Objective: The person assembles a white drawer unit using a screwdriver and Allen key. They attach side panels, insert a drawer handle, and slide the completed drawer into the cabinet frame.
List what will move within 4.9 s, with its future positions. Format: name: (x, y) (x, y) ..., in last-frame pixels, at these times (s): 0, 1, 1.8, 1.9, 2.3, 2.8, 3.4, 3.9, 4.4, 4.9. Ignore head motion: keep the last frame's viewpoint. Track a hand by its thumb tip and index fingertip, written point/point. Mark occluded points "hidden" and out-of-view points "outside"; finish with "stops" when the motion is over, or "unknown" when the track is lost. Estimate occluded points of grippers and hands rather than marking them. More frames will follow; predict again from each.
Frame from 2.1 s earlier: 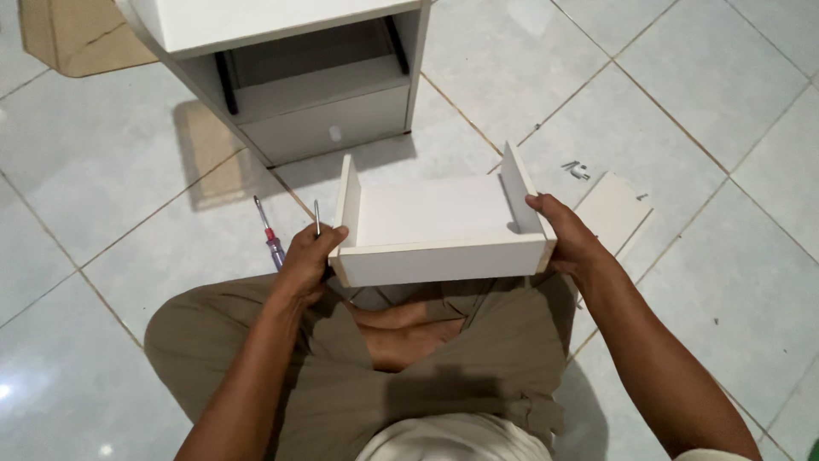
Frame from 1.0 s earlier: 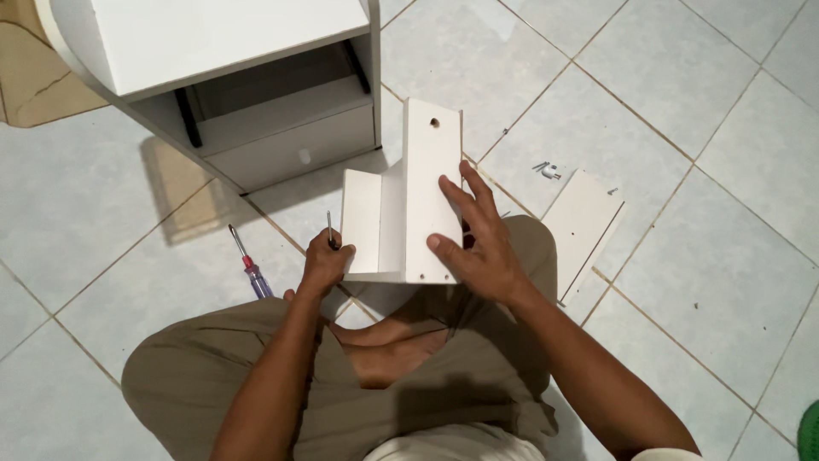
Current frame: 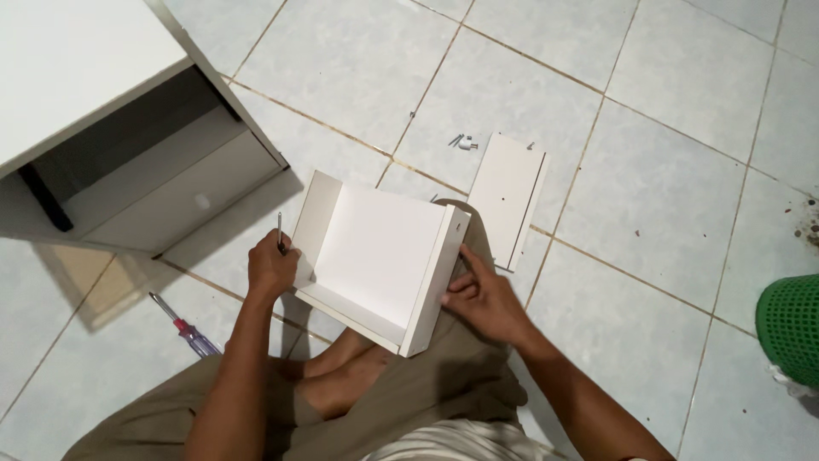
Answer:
white partly assembled drawer: (381, 260) (375, 276) (349, 274) (342, 269) (363, 268) (373, 263) (375, 265) (377, 265) (379, 261) (349, 266)
small black-handled screwdriver: (280, 238) (281, 241) (269, 251) (270, 253) (287, 250) (295, 246) stops
round metal cam lock: (468, 138) (483, 132) (429, 202) (403, 209) (311, 219) (262, 230) (262, 230) (278, 220) (227, 242) (216, 242)
left hand: (297, 252)/(287, 253) (300, 249)/(288, 256) (297, 254)/(281, 262) (297, 254)/(282, 262) (313, 250)/(301, 258) (321, 246)/(309, 255) stops
right hand: (449, 297)/(464, 249) (480, 146)/(481, 144) (452, 212)/(440, 201) (436, 215)/(425, 203) (391, 206)/(380, 191) (363, 214)/(352, 198) (360, 215)/(354, 202) (379, 197)/(369, 190) (346, 220)/(347, 208) (340, 218)/(330, 200)

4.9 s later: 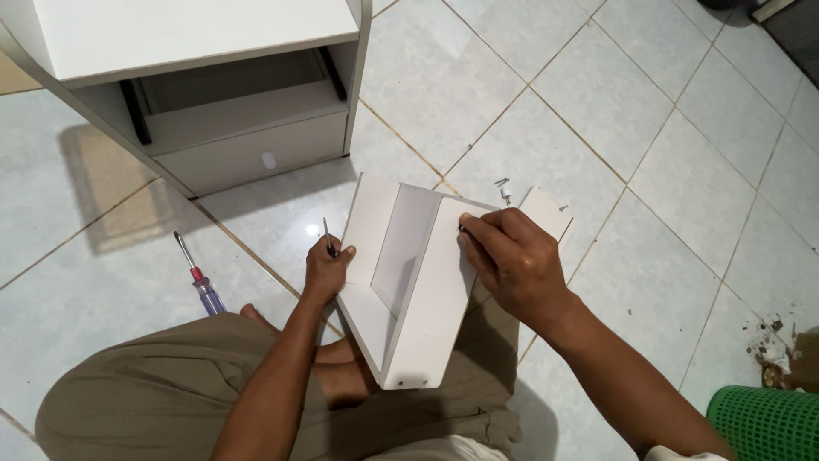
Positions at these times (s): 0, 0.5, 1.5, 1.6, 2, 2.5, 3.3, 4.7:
white partly assembled drawer: (404, 279) (408, 273) (414, 261) (417, 253) (438, 228) (446, 204) (389, 212) (391, 175)
small black-handled screwdriver: (329, 241) (330, 240) (329, 238) (327, 238) (328, 223) (315, 205) (261, 256) (301, 188)
round metal cam lock: (462, 228) (464, 224) (475, 202) (476, 201) hidden hidden hidden hidden
left hand: (353, 248)/(338, 254) (353, 248)/(339, 254) (352, 244)/(339, 251) (350, 242)/(339, 249) (349, 231)/(338, 238) (339, 214)/(330, 213) (306, 264)/(281, 243) (357, 215)/(311, 200)
right hand: (463, 235)/(464, 218) (469, 229)/(479, 194) (478, 213)/(489, 194) (483, 206)/(505, 188) (504, 219)/(541, 170) (540, 194)/(546, 144) (495, 179)/(499, 117) (474, 161)/(467, 162)

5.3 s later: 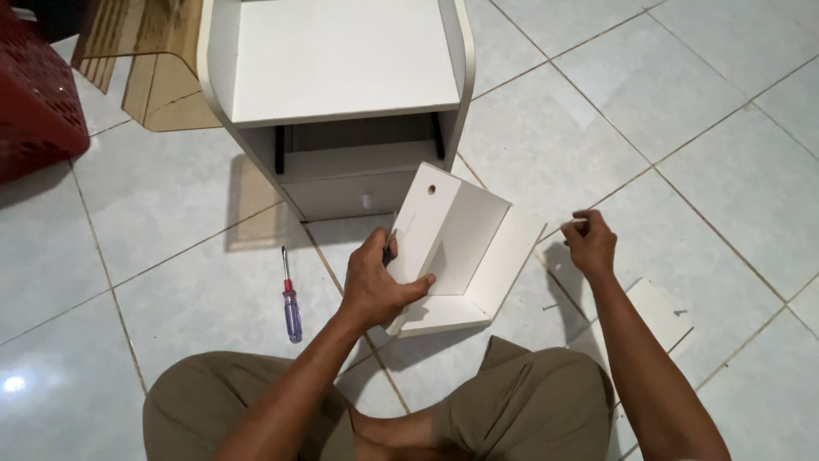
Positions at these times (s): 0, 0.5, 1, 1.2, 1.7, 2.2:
white partly assembled drawer: (458, 254) (447, 266) (441, 270) stops
small black-handled screwdriver: (388, 247) (398, 240) (398, 245) (399, 237) stops
round metal cam lock: (572, 223) (478, 203) (434, 213) (427, 220) (425, 218) (422, 212)
left hand: (430, 280)/(394, 256) (430, 293)/(395, 263) (429, 298)/(396, 266) (430, 297)/(396, 264) stops
right hand: (566, 224)/(574, 218) (493, 186)/(485, 180) (459, 196)/(453, 184) (459, 199)/(452, 193) (456, 198)/(449, 194) (459, 194)/(442, 184)

